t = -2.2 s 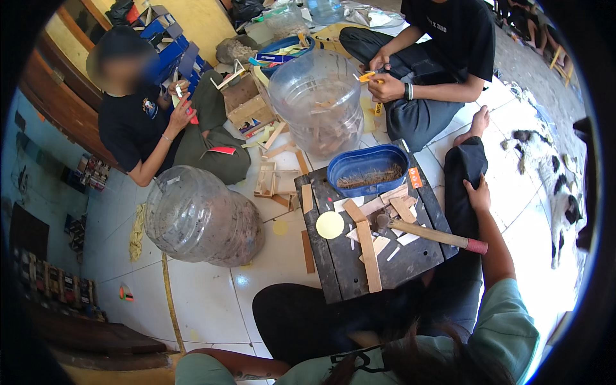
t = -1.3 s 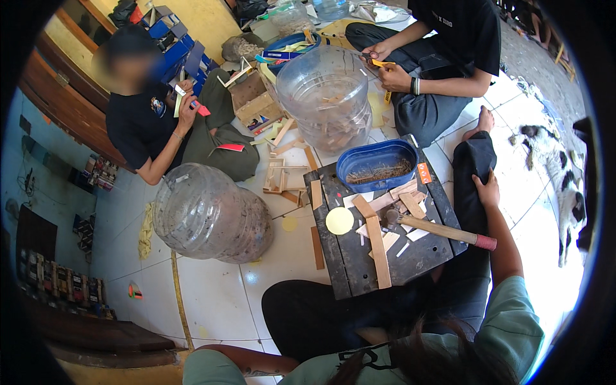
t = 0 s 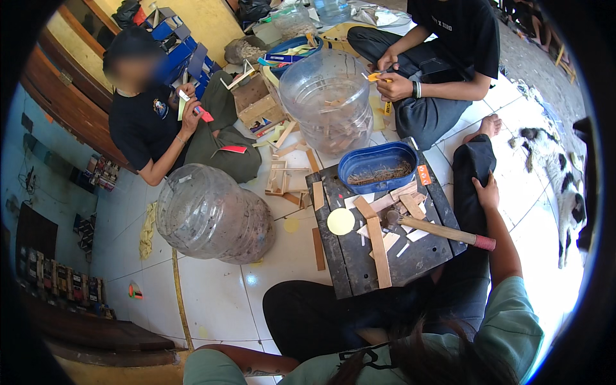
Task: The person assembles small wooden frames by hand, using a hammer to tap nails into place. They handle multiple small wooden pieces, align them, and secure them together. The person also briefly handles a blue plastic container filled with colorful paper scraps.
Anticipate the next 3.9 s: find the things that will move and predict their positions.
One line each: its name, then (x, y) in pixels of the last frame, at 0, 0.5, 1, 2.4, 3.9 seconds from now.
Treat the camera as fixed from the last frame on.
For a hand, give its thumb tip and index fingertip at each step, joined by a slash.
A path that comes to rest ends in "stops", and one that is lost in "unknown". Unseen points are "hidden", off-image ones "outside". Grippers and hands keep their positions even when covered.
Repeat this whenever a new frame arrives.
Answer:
left hand: (302, 348)/(318, 350) (305, 345)/(322, 348) (304, 344)/(321, 347) (303, 342)/(320, 345) (283, 356)/(273, 356)

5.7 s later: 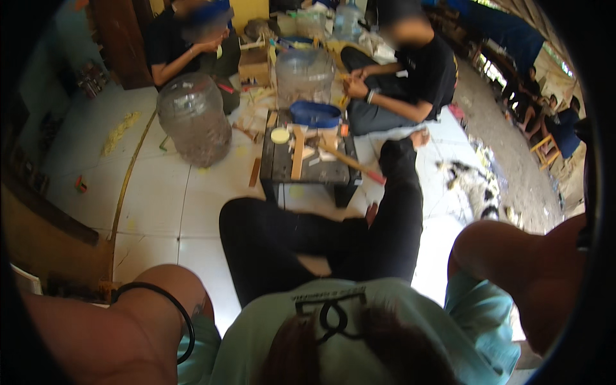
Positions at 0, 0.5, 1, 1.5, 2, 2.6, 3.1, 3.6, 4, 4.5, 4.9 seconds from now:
low black wooden work stool: (308, 154) (308, 154) (308, 154) (308, 154) (308, 153) (305, 155) (300, 147) (295, 150) stops

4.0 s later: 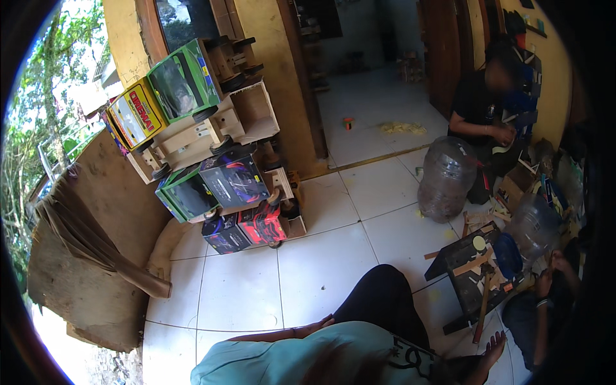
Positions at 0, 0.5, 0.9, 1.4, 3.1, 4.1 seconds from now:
blue plastic basin of colorful paper scraps: (550, 194) (550, 194) (550, 194) (550, 194) (553, 211) (568, 150)
left hand: (343, 322)/(335, 312) (388, 290)/(379, 266) (391, 265)/(383, 269) (452, 215)/(450, 215) (443, 263)/(450, 255) (450, 249)/(459, 242)
right hand: (505, 337)/(503, 332) (499, 342)/(497, 335) (504, 345)/(505, 339) (562, 252)/(560, 253) (560, 230)/(559, 233) (583, 181)/(583, 183)

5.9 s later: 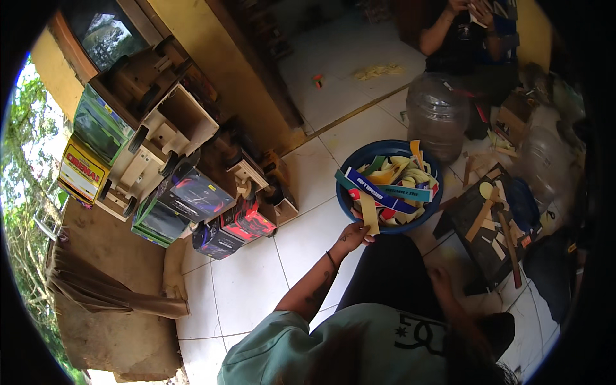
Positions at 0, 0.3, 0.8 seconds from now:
left hand: (373, 228)/(373, 231) (305, 178)/(286, 162) (242, 150)/(212, 135)
right hand: (425, 271)/(429, 263) (430, 308)/(431, 295) (427, 306)/(428, 295)

